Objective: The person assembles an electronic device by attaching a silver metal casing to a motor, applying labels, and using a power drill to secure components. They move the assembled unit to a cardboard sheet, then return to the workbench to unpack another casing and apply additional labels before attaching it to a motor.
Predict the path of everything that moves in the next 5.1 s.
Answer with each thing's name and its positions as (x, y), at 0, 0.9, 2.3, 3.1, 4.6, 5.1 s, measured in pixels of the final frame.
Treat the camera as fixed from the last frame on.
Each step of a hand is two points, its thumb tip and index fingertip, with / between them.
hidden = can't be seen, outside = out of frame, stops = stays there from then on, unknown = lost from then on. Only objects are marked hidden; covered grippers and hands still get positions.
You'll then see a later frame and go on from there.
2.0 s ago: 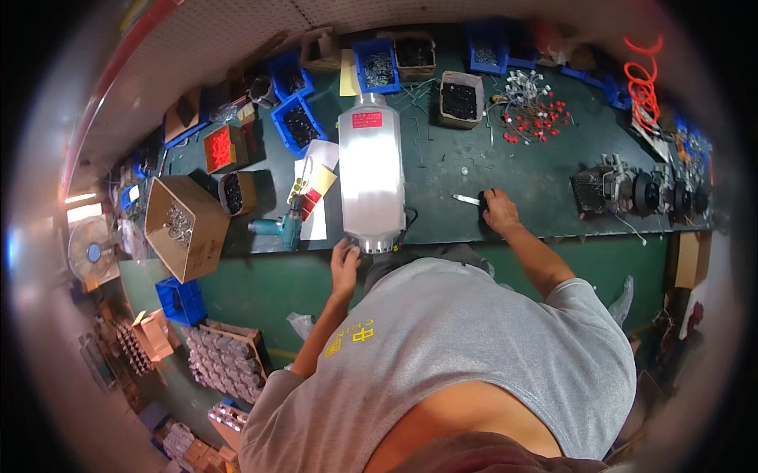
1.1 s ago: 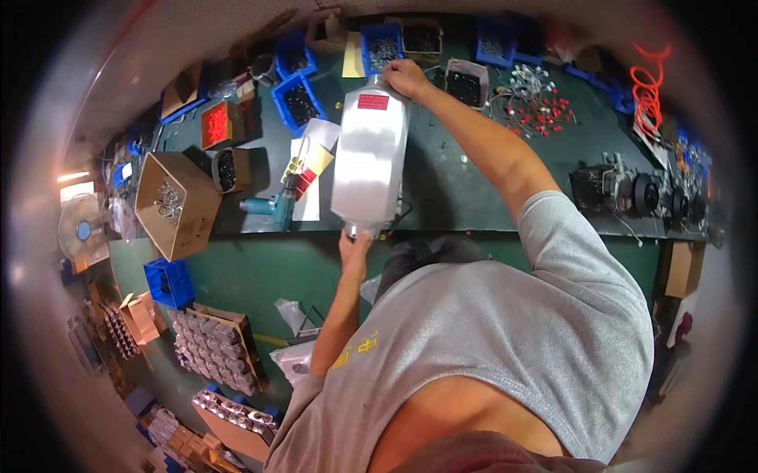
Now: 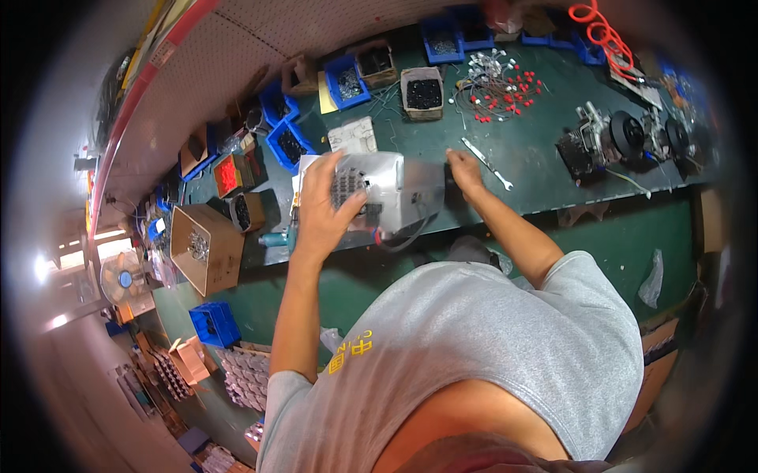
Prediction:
assembled silver metal heater unit: (385, 195) (421, 177) (427, 171) (411, 182) (273, 340) (260, 363)
left hand: (363, 193)/(345, 160) (427, 145)/(417, 129) (428, 151)/(423, 134) (385, 210)/(367, 184) (274, 396)/(271, 388) (273, 407)/(272, 402)
right hand: (449, 151)/(447, 158) (467, 220)/(466, 215) (435, 214)/(453, 215) (431, 160)/(417, 168) (247, 293)/(253, 290) (229, 329)/(232, 328)

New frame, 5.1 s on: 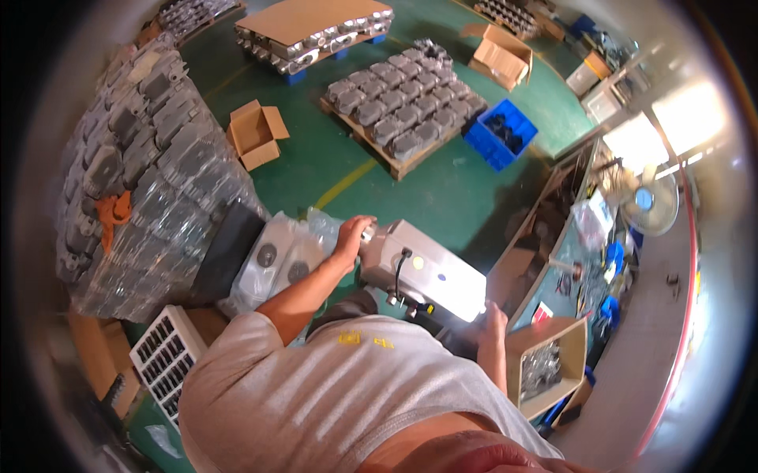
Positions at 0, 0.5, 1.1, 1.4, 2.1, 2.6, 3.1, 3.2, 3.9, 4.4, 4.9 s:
assembled silver metal heater unit: (424, 272) (434, 187) (398, 107) (363, 83) (337, 41) (333, 23) (345, 5) (351, 4) outside outside outside
left hand: (367, 224)/(375, 225) (382, 142)/(388, 146) (342, 83)/(347, 85) (308, 72)/(315, 73) (301, 24)/(307, 28) (304, 14)/(310, 18) (321, 1)/(326, 4) (329, 0)/(334, 3) outside outside outside
right hand: (488, 305)/(483, 306) (496, 220)/(495, 224) (452, 120)/(449, 122) (416, 87)/(414, 88) (381, 52)/(378, 54) (369, 27)/(369, 29) (376, 4)/(375, 6) (382, 5)/(380, 6) outside outside outside

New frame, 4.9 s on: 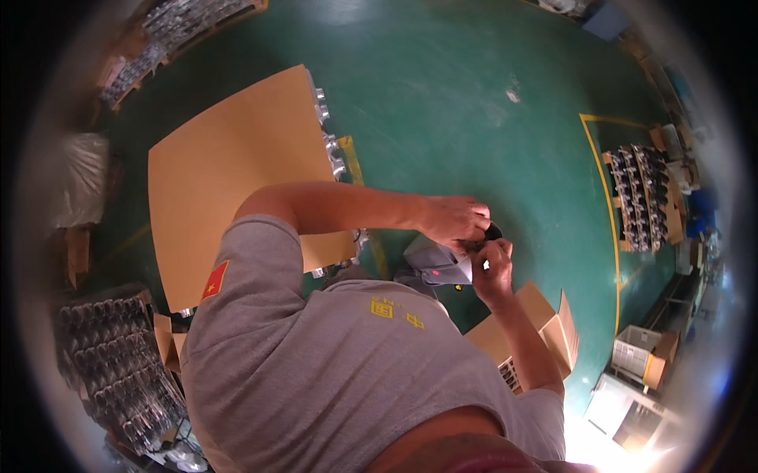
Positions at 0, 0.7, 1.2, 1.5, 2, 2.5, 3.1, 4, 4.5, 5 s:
assembled silver metal heater unit: (444, 255) (461, 113) (388, 32) (351, 34) (331, 68) (290, 75) (282, 81) stops
left hand: (461, 258)/(471, 242) (455, 128)/(449, 119) outside (319, 9)/(314, 15) (277, 81)/(283, 85) (244, 97)/(248, 99) (242, 103)/(246, 106) (241, 106)/(244, 113) (242, 97)/(245, 104) (237, 101)/(244, 107)
right hand: (479, 255)/(482, 261) (505, 105)/(510, 97) (399, 79)/(384, 85) (389, 63)/(375, 69) (375, 61)/(373, 76) (327, 60)/(330, 73) (316, 63)/(318, 77) (323, 66)/(324, 81) (324, 66)/(321, 75) (319, 68)/(318, 75)

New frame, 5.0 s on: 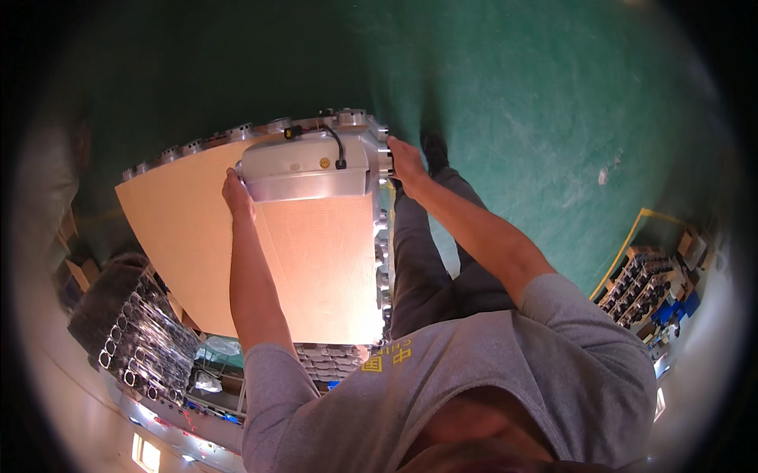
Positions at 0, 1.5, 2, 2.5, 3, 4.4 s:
left hand: (229, 168)/(243, 168) (380, 284)/(376, 282) (389, 254)/(386, 250) (478, 256)/(470, 260) (415, 150)/(403, 179) (386, 137)/(383, 157)
right hand: (390, 138)/(383, 146) (532, 198)/(531, 201) (567, 107)/(560, 106) (582, 93)/(578, 91) (593, 61)/(588, 58) (586, 64)/(582, 63)

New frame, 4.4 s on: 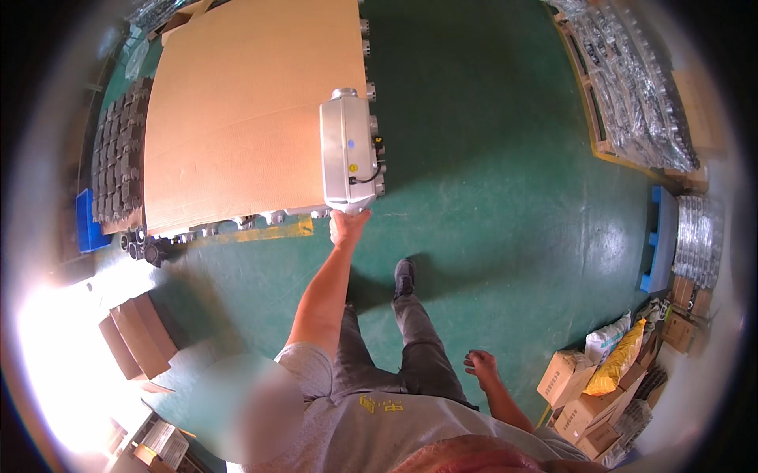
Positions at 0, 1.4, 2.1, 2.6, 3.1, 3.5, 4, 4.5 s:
left hand: (369, 213)/(348, 213) (363, 239)/(337, 235) (326, 295)/(326, 294) (351, 307)/(351, 309) (374, 287)/(374, 288) (380, 326)/(380, 327) (318, 360)/(319, 358) (219, 338)/(220, 333)
right hand: (471, 355)/(469, 353) (477, 349)/(475, 348) (454, 174)/(454, 172) (406, 129)/(406, 129) (405, 100)/(406, 103) (388, 125)/(388, 128) (391, 168)/(398, 167) (294, 203)/(303, 203)

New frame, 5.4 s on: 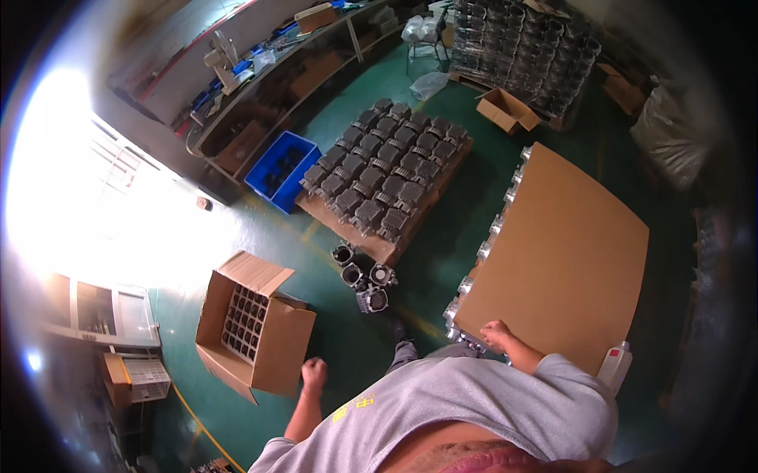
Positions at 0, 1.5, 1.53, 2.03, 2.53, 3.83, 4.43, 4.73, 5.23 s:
silver casing in plastic bag: (413, 28) (413, 28) (413, 28) (413, 28) (413, 28) (413, 28) (412, 33) (410, 30) outside
left hand: (322, 362)/(324, 368) (389, 195)/(386, 199) (391, 191)/(388, 194) (426, 112)/(425, 118) (446, 121)/(444, 125) (369, 62)/(369, 65) (336, 47)/(337, 50) (339, 37)/(339, 41) (365, 5)/(369, 12)
right hand: (481, 328)/(482, 329) (513, 179)/(513, 182) (514, 176)/(514, 180) (534, 135)/(534, 139) (532, 88)/(533, 90) (409, 32)/(412, 33) (407, 36)/(411, 37) (405, 32)/(411, 33) outside

